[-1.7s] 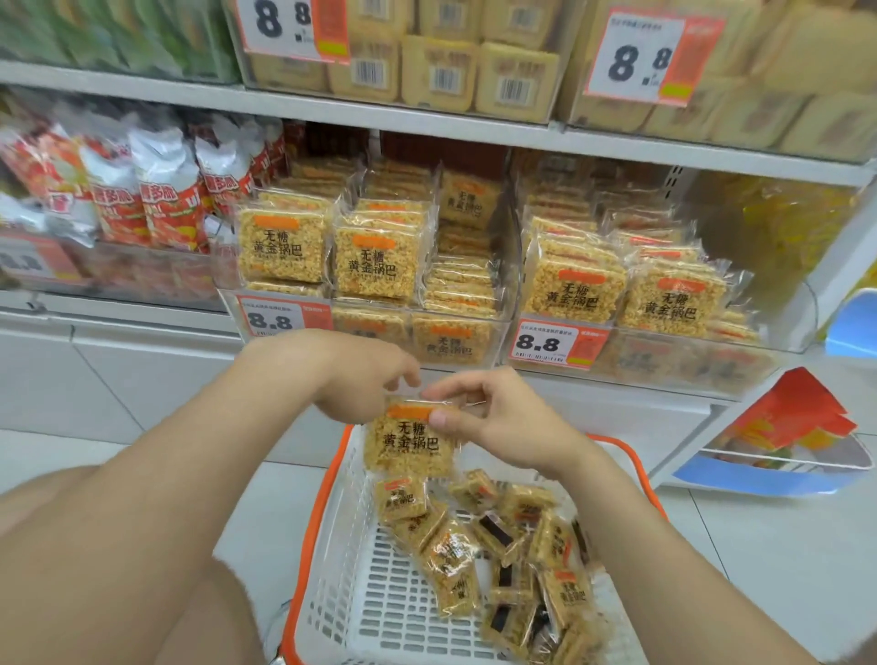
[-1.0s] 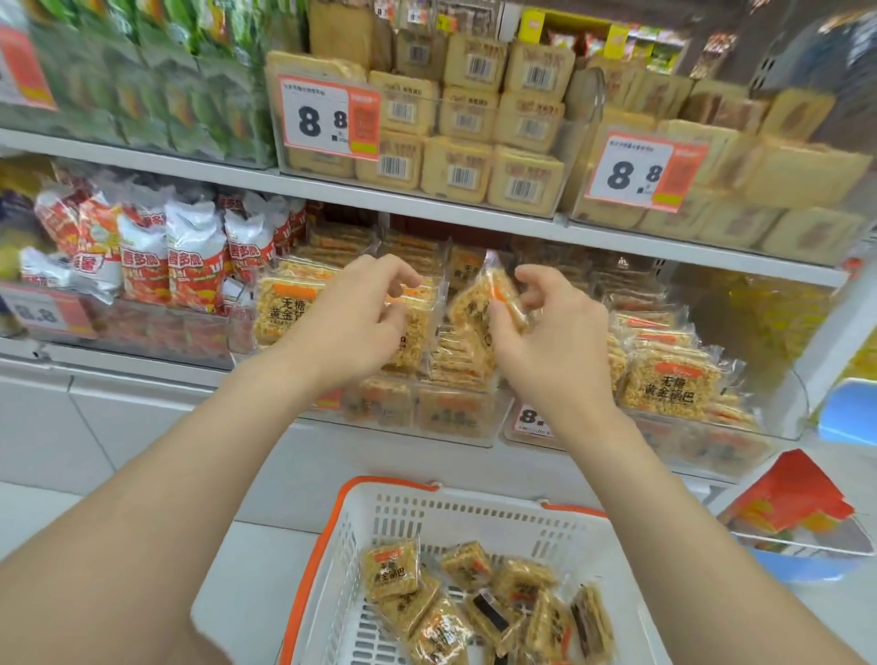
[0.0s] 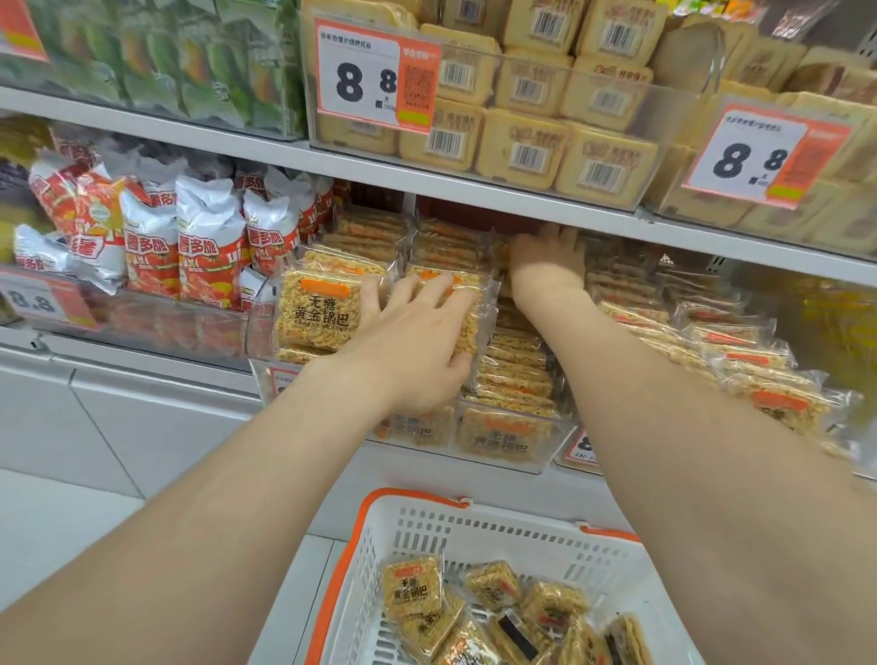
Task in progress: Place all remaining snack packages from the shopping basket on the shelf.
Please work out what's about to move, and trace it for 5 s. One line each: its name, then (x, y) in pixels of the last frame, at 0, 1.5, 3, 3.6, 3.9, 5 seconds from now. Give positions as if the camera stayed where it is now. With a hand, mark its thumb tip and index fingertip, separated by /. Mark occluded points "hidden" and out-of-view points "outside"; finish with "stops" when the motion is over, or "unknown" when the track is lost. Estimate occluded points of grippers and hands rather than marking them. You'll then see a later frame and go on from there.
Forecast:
golden rice cracker packet: (517, 636) (512, 639) (529, 417) (530, 361) (526, 270) hidden
left hand: (468, 346)/(474, 288) (476, 596)/(473, 611) (519, 433)/(512, 409) (495, 336)/(486, 320) (467, 363)/(458, 293) (472, 362)/(470, 289)
right hand: (532, 275)/(528, 245) outside/(504, 653) (555, 437)/(576, 401) (550, 364)/(553, 338) (544, 269)/(571, 269) (545, 296)/(533, 279)

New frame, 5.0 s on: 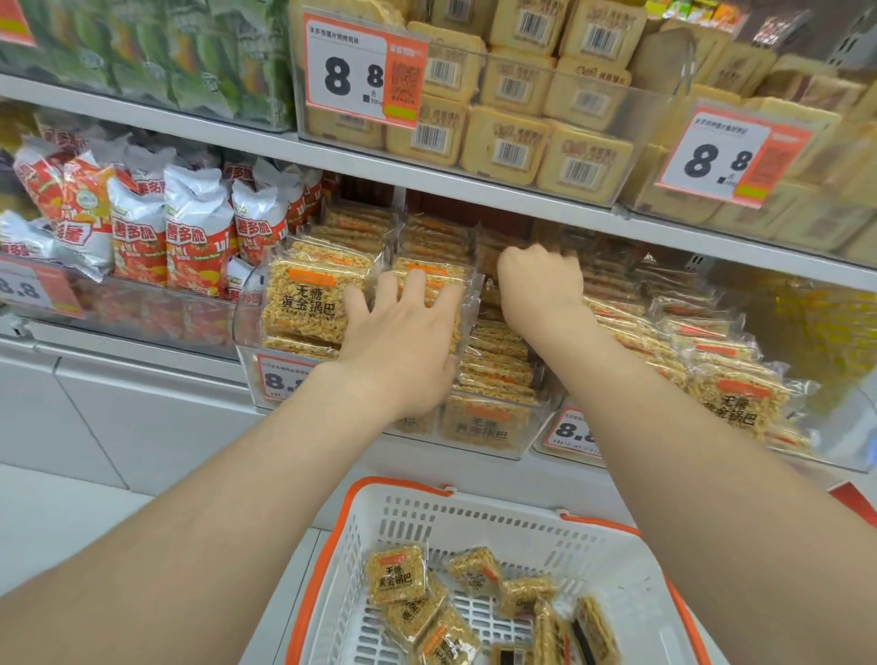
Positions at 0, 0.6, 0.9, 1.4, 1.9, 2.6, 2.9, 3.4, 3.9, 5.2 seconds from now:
golden rice cracker packet: (396, 574) (396, 574) (396, 574) (396, 574) (397, 588) (454, 512) (529, 373) (610, 375) (855, 333) (719, 302)
left hand: (454, 351)/(453, 280) (462, 477)/(444, 472) (415, 533)/(424, 524) (397, 506)/(418, 500) (400, 499)/(419, 498) (447, 401)/(432, 433) (479, 295)/(486, 326) (578, 305)/(585, 325) (695, 416)/(748, 360) (714, 416)/(702, 354)
right hand: (526, 289)/(516, 273) (530, 423)/(519, 434) (467, 543)/(446, 543) (422, 608)/(396, 568) (418, 588)/(408, 592) (477, 475)/(463, 452) (609, 362)/(602, 334) (675, 377)/(680, 299) outside (742, 324)/(729, 285)

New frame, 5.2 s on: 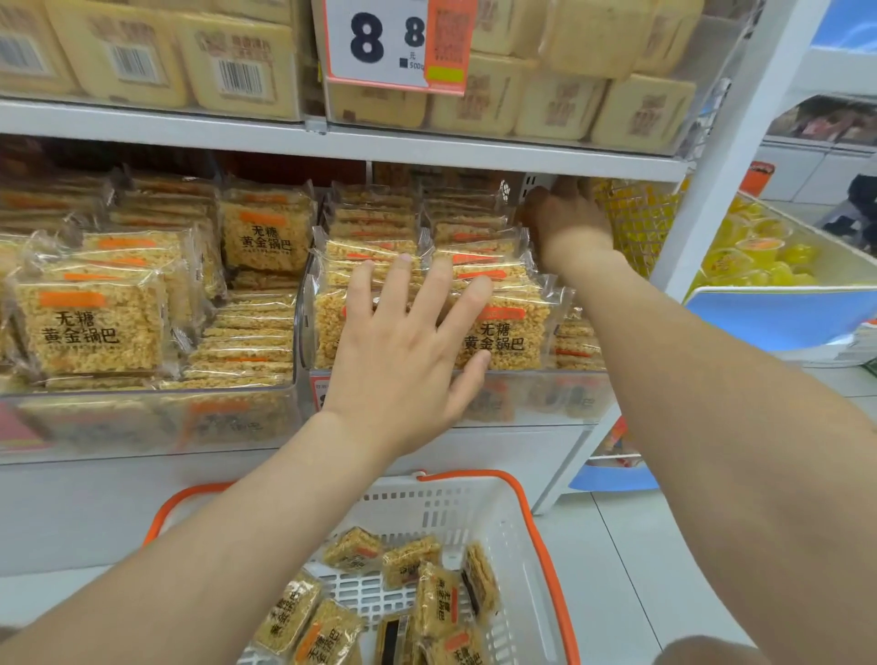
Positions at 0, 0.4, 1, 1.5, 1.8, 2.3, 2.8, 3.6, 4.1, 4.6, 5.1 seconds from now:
golden rice cracker packet: (528, 219) (546, 237) (540, 231) (540, 231) (540, 231) (540, 231) (540, 231) (540, 231) (540, 231) hidden hidden
golden rice cracker packet: (459, 649) (459, 649) (459, 649) (459, 649) (468, 664) outside (456, 538) (460, 391) (564, 243) (538, 229) (535, 227)
left hand: (479, 348)/(465, 281) (467, 357)/(463, 279) (419, 557)/(408, 558) outside outside outside (423, 497)/(416, 462) (413, 363)/(420, 322) (488, 323)/(465, 241) (493, 331)/(444, 274) (491, 331)/(450, 274)
right hand: (550, 239)/(535, 199) (596, 276)/(577, 254) (484, 500)/(513, 510) (492, 627)/(489, 639) (465, 582)/(449, 575) (475, 558)/(456, 546) (445, 518)/(432, 474) (466, 387)/(456, 350) (583, 242)/(601, 227) (565, 241)/(550, 205) (569, 242)/(553, 223)

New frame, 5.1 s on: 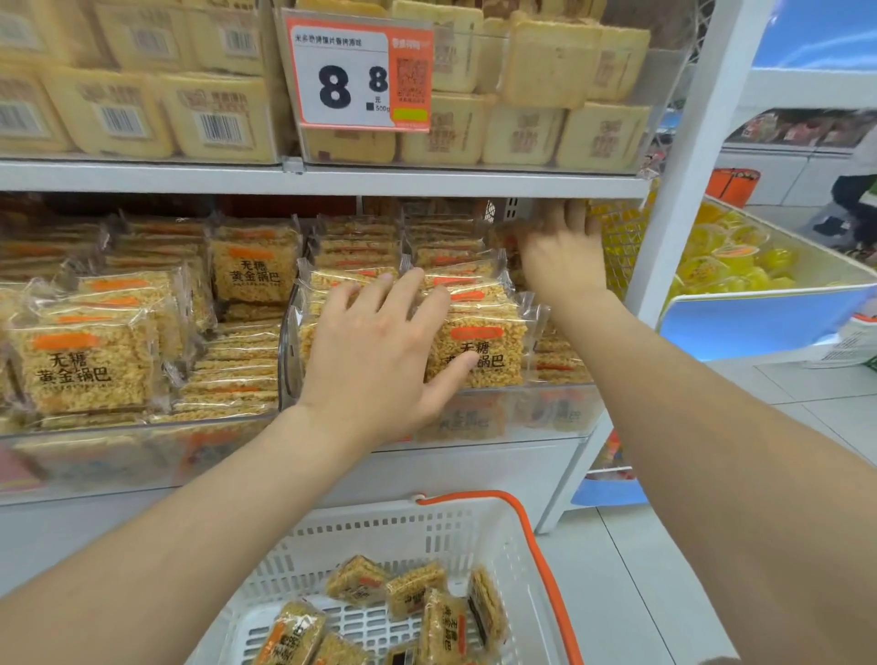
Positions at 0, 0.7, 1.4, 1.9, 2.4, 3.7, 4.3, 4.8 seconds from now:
golden rice cracker packet: outside outside outside outside (463, 633) (607, 259) (519, 256) (519, 256)
left hand: (470, 350)/(430, 297) (464, 415)/(448, 430) outside outside (441, 633)/(439, 648) (424, 363)/(425, 303) (447, 362)/(423, 303) (447, 360)/(423, 303)
right hand: (548, 259)/(533, 242) (566, 329)/(552, 312) (471, 558)/(467, 564) (459, 534)/(458, 539) (470, 543)/(453, 536) (613, 263)/(642, 243) (563, 264)/(549, 243) (555, 277)/(532, 244)

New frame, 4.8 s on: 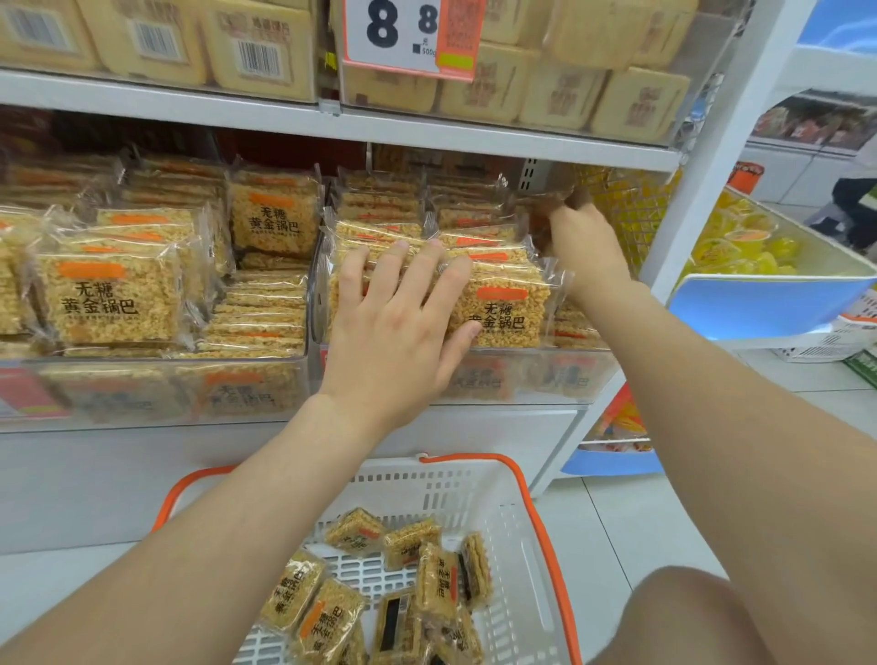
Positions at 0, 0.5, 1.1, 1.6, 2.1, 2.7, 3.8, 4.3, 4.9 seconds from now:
golden rice cracker packet: (438, 581) (438, 581) (438, 581) (444, 577) (449, 592) (452, 557) (470, 365) (607, 203) (545, 230)
left hand: (470, 318)/(449, 261) (462, 336)/(447, 259) (428, 544)/(408, 556) (442, 607)/(453, 573) (471, 598)/(458, 580) (438, 526)/(433, 474) (442, 332)/(450, 298) (482, 339)/(490, 261) (472, 342)/(472, 263)
right hand: (573, 248)/(552, 214) (600, 334)/(593, 323) (482, 530)/(487, 535) (478, 506)/(470, 502) (454, 512)/(446, 499) (453, 531)/(458, 492) (488, 369)/(471, 300) (620, 214)/(640, 178) (572, 250)/(561, 223)

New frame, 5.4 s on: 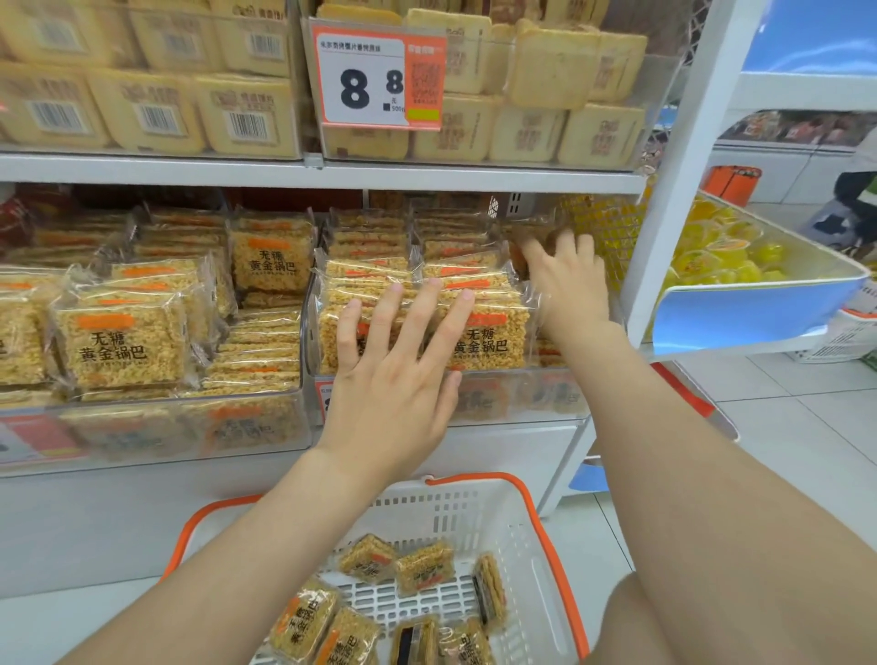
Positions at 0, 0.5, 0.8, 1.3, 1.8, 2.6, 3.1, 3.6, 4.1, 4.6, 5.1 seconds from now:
golden rice cracker packet: (529, 244) (538, 264) (538, 264) (538, 264) (538, 264) (538, 264) (538, 264) hidden hidden hidden hidden
golden rice cracker packet: (425, 566) (425, 566) (425, 566) (425, 566) (428, 577) (454, 506) (465, 438) (561, 258) (533, 259) (532, 261) (564, 294)
left hand: (453, 369)/(453, 291) (433, 377)/(457, 292) (456, 414)/(467, 415) (434, 600)/(439, 604) (396, 606)/(442, 579) (461, 544)/(425, 467) (477, 466)/(456, 411) (475, 357)/(458, 292) (464, 342)/(452, 289) (461, 342)/(451, 289) (460, 357)/(473, 324)
right hand: (542, 284)/(533, 243) (594, 314)/(571, 260) (555, 392)/(533, 383) (484, 527)/(452, 497) (475, 512)/(457, 500) (499, 495)/(494, 469) (463, 424)/(456, 407) (587, 267)/(597, 233) (556, 267)/(539, 239) (571, 312)/(555, 241) (565, 366)/(554, 359)

